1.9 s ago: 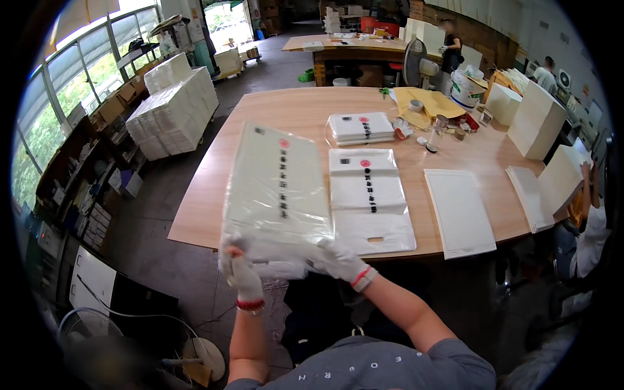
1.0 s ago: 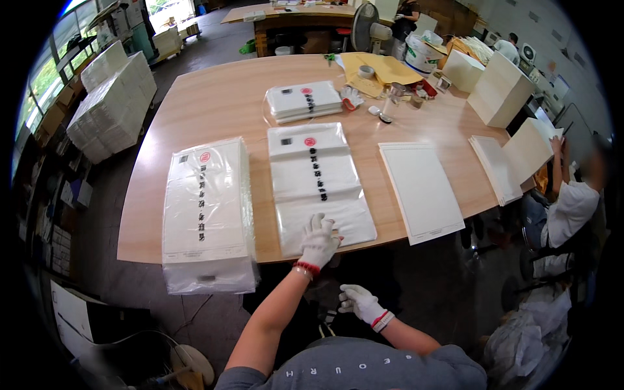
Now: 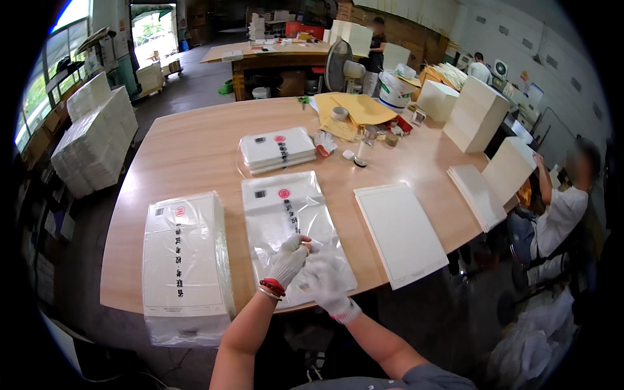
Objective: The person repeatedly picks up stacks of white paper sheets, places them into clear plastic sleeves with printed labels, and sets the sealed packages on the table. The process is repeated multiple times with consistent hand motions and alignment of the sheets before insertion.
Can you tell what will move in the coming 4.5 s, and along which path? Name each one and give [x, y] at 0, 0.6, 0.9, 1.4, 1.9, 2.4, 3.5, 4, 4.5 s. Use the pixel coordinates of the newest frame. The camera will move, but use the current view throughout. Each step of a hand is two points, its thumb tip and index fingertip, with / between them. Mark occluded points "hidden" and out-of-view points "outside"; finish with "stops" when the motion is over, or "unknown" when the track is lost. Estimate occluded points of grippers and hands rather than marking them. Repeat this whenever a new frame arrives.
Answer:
clear plastic sleeve with printed label: [293, 232] [302, 242] [300, 252] [300, 252] [300, 252] [295, 254] [305, 268] [305, 295] [310, 322]
stack of white paper sheets: [401, 232] [401, 232] [405, 234] [400, 279] [379, 286] [405, 278] [312, 312] [311, 328] [308, 319]
left hand: [307, 242]/[309, 240] [312, 291]/[307, 268] [327, 321]/[330, 307] [369, 303]/[377, 303] [370, 345]/[367, 313] [318, 254]/[321, 250] [271, 299]/[267, 290] [276, 358]/[271, 355] [276, 386]/[278, 384]
right hand: [308, 273]/[313, 265] [386, 289]/[394, 270] [391, 285]/[401, 262] [381, 322]/[382, 315] [373, 311]/[372, 303] [398, 324]/[402, 313] [351, 293]/[360, 267] [356, 342]/[364, 317] [377, 366]/[372, 355]

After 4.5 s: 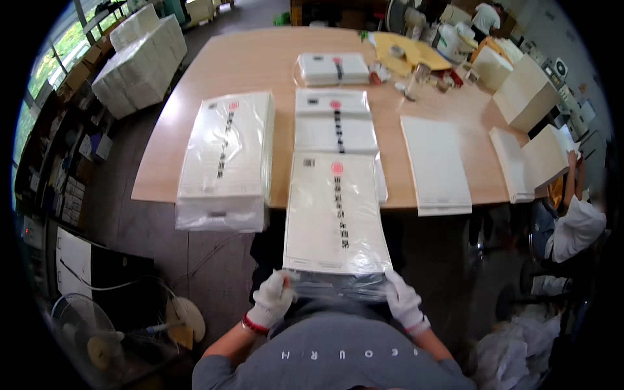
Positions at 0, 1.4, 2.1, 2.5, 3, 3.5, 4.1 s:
clear plastic sleeve with printed label: [336, 219] [227, 151] stops
stack of white paper sheets: [336, 214] [228, 145] stops
clear plastic sleeve with printed label: [337, 142] [337, 142] [342, 139] [347, 136] [352, 136] [352, 143] [352, 143]
stack of white paper sheets: [436, 163] [436, 163] [436, 163] [436, 163] [436, 163] [442, 160] [403, 209]
left hand: [286, 285]/[289, 283] [337, 204]/[336, 197] [330, 147]/[333, 149] [355, 142]/[357, 136] [349, 172]/[352, 143] [388, 225]/[394, 212] [373, 239]/[368, 217]
right hand: [388, 286]/[386, 273] [345, 246]/[340, 246] [353, 180]/[356, 177] [345, 168]/[346, 160] [402, 206]/[410, 193] [433, 189]/[435, 187] [407, 241]/[408, 231]

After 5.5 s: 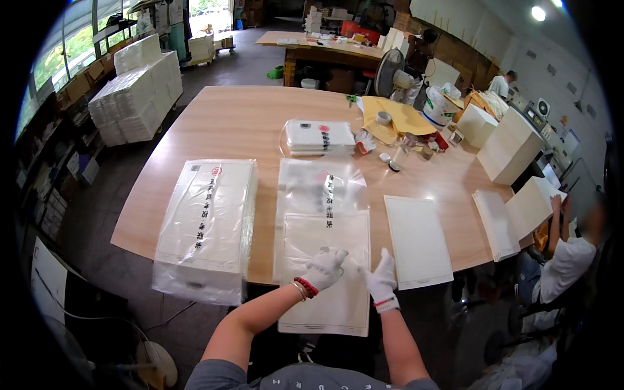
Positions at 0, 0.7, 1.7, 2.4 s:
clear plastic sleeve with printed label: [322, 224] [320, 256] [320, 309] [210, 218]
stack of white paper sheets: [325, 271] [317, 302] [318, 308] [211, 213]
left hand: [340, 269]/[346, 254] [276, 305]/[272, 291] [298, 357]/[297, 359] [168, 284]/[166, 281]
right hand: [360, 266]/[382, 249] [358, 311]/[372, 285] [368, 343]/[363, 338] [243, 290]/[240, 288]

